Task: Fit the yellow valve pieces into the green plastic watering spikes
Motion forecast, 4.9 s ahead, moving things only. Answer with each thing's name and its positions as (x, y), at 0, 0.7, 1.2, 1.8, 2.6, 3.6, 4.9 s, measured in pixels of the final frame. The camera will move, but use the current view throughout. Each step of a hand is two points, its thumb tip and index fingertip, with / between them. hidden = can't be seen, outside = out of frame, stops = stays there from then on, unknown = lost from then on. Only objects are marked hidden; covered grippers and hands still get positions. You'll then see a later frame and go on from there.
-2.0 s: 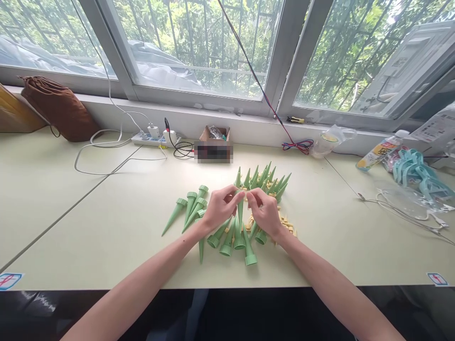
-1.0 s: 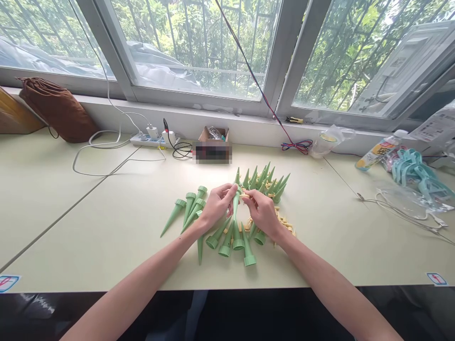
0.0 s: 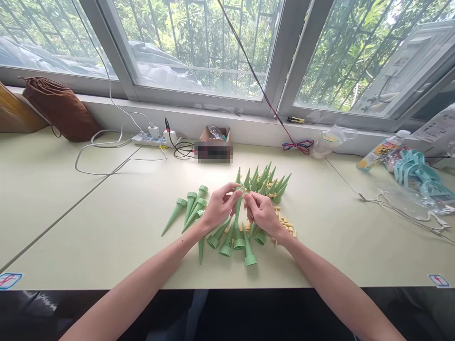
left hand: (242, 192)/(244, 190) (237, 183)/(238, 195) (239, 186)/(240, 195) (244, 193)/(244, 195) (243, 193)/(243, 195) (237, 185)/(238, 195) (240, 189)/(239, 196)
right hand: (245, 195)/(248, 209) (242, 200)/(242, 193) (244, 200)/(244, 196) (247, 197)/(248, 204) (245, 196)/(247, 193) (245, 198)/(239, 189) (245, 198)/(240, 198)

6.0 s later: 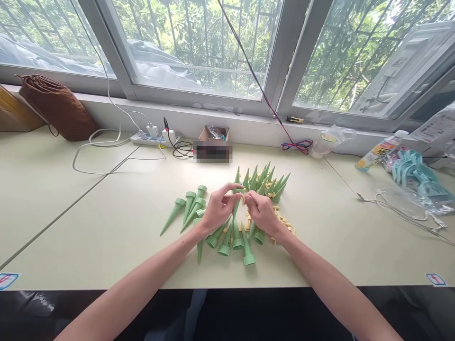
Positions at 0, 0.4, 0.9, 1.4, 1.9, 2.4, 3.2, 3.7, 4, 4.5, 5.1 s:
green plastic watering spike: (236, 206) (234, 202) (234, 203) (239, 206) (247, 203) (250, 203) (246, 198) (246, 199) (244, 194) stops
yellow valve piece: (244, 197) (242, 195) (243, 197) (245, 198) (250, 194) (251, 193) (251, 191) (251, 191) (251, 192) (251, 194) (250, 195)
left hand: (242, 194)/(244, 190) (237, 186)/(237, 196) (237, 187)/(237, 199) (241, 191)/(239, 200) (244, 199)/(246, 195) (246, 201)/(248, 193) (245, 203)/(247, 191) (239, 203)/(249, 195) (241, 200)/(244, 186) (247, 199)/(241, 211) (249, 206)/(241, 209)
right hand: (246, 196)/(246, 206) (243, 198)/(241, 193) (244, 200)/(242, 199) (248, 199)/(247, 205) (253, 192)/(252, 203) (252, 191)/(254, 201) (251, 190)/(254, 203) (251, 190)/(256, 206) (252, 189)/(254, 203) (252, 192)/(251, 200) (250, 192)/(254, 203)

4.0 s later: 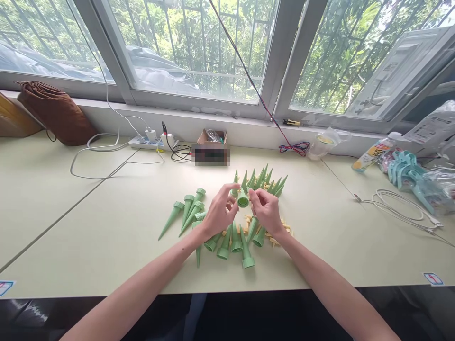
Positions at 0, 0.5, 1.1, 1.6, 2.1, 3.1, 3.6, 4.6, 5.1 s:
left hand: (239, 202)/(243, 189) (245, 202)/(239, 213) (248, 208)/(239, 211) (245, 208)/(244, 208) (243, 201)/(242, 188) (248, 206)/(243, 205) (239, 205)/(248, 197) (244, 199)/(236, 215) (247, 208)/(240, 211)

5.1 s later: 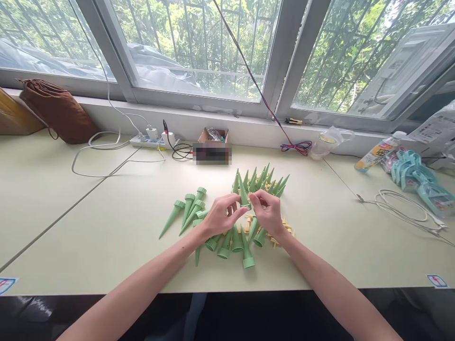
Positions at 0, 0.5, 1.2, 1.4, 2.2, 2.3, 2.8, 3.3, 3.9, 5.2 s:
green plastic watering spike: (244, 195) (245, 194) (245, 195) (244, 195) (245, 195) (245, 195) (245, 194) (245, 191) (236, 192) (238, 206)
left hand: (248, 207)/(241, 210) (248, 206)/(249, 201) (244, 210)/(253, 201) (244, 211)/(250, 208) (245, 211)/(244, 213) (245, 211)/(244, 213) (244, 212)/(244, 213) (246, 209)/(249, 205) (243, 203)/(235, 177) (247, 219)/(244, 208)
right hand: (250, 196)/(253, 207) (250, 195)/(254, 207) (241, 205)/(250, 213) (242, 206)/(250, 213) (243, 206)/(251, 213) (243, 206)/(251, 213) (243, 207)/(252, 213) (241, 204)/(250, 211) (251, 193)/(254, 199) (254, 193)/(256, 201)

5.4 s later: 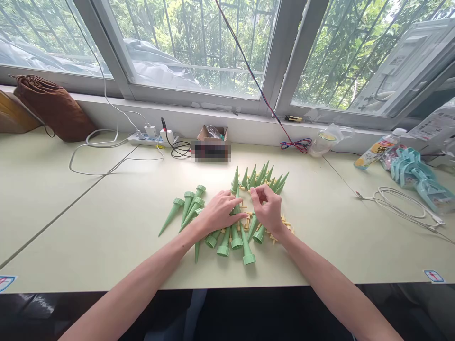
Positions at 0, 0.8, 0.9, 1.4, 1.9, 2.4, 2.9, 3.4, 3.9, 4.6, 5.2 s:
yellow valve piece: hidden (229, 197) (229, 197) (231, 199) (229, 196) (239, 191) (239, 193) (241, 194) (244, 191) stops
left hand: (247, 216)/(244, 204) (231, 195)/(232, 195) (232, 197)/(233, 196) (232, 199)/(233, 201) (232, 194)/(233, 197) (238, 193)/(239, 192) (239, 194)/(238, 196) (240, 194)/(239, 200) (240, 195)/(239, 196) (247, 209)/(245, 201) (246, 213)/(245, 206)
right hand: (252, 191)/(255, 199) (251, 191)/(253, 200) (251, 191)/(253, 200) (249, 191)/(253, 201) (248, 193)/(251, 202) (242, 195)/(238, 194) (239, 200)/(235, 195) (240, 199)/(239, 195) (244, 195)/(245, 194) (252, 190)/(250, 189) (251, 191)/(248, 190)

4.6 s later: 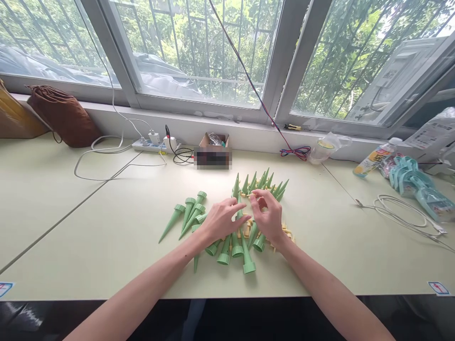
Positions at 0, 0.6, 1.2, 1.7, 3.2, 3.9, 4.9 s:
green plastic watering spike: (240, 210) (240, 210) (240, 203) (235, 188) (236, 191) stops
left hand: (248, 215)/(246, 208) (247, 220)/(246, 213) (247, 211)/(249, 201) (238, 200)/(241, 189) (240, 203)/(246, 190) (240, 203)/(240, 184) (240, 203)/(239, 185)

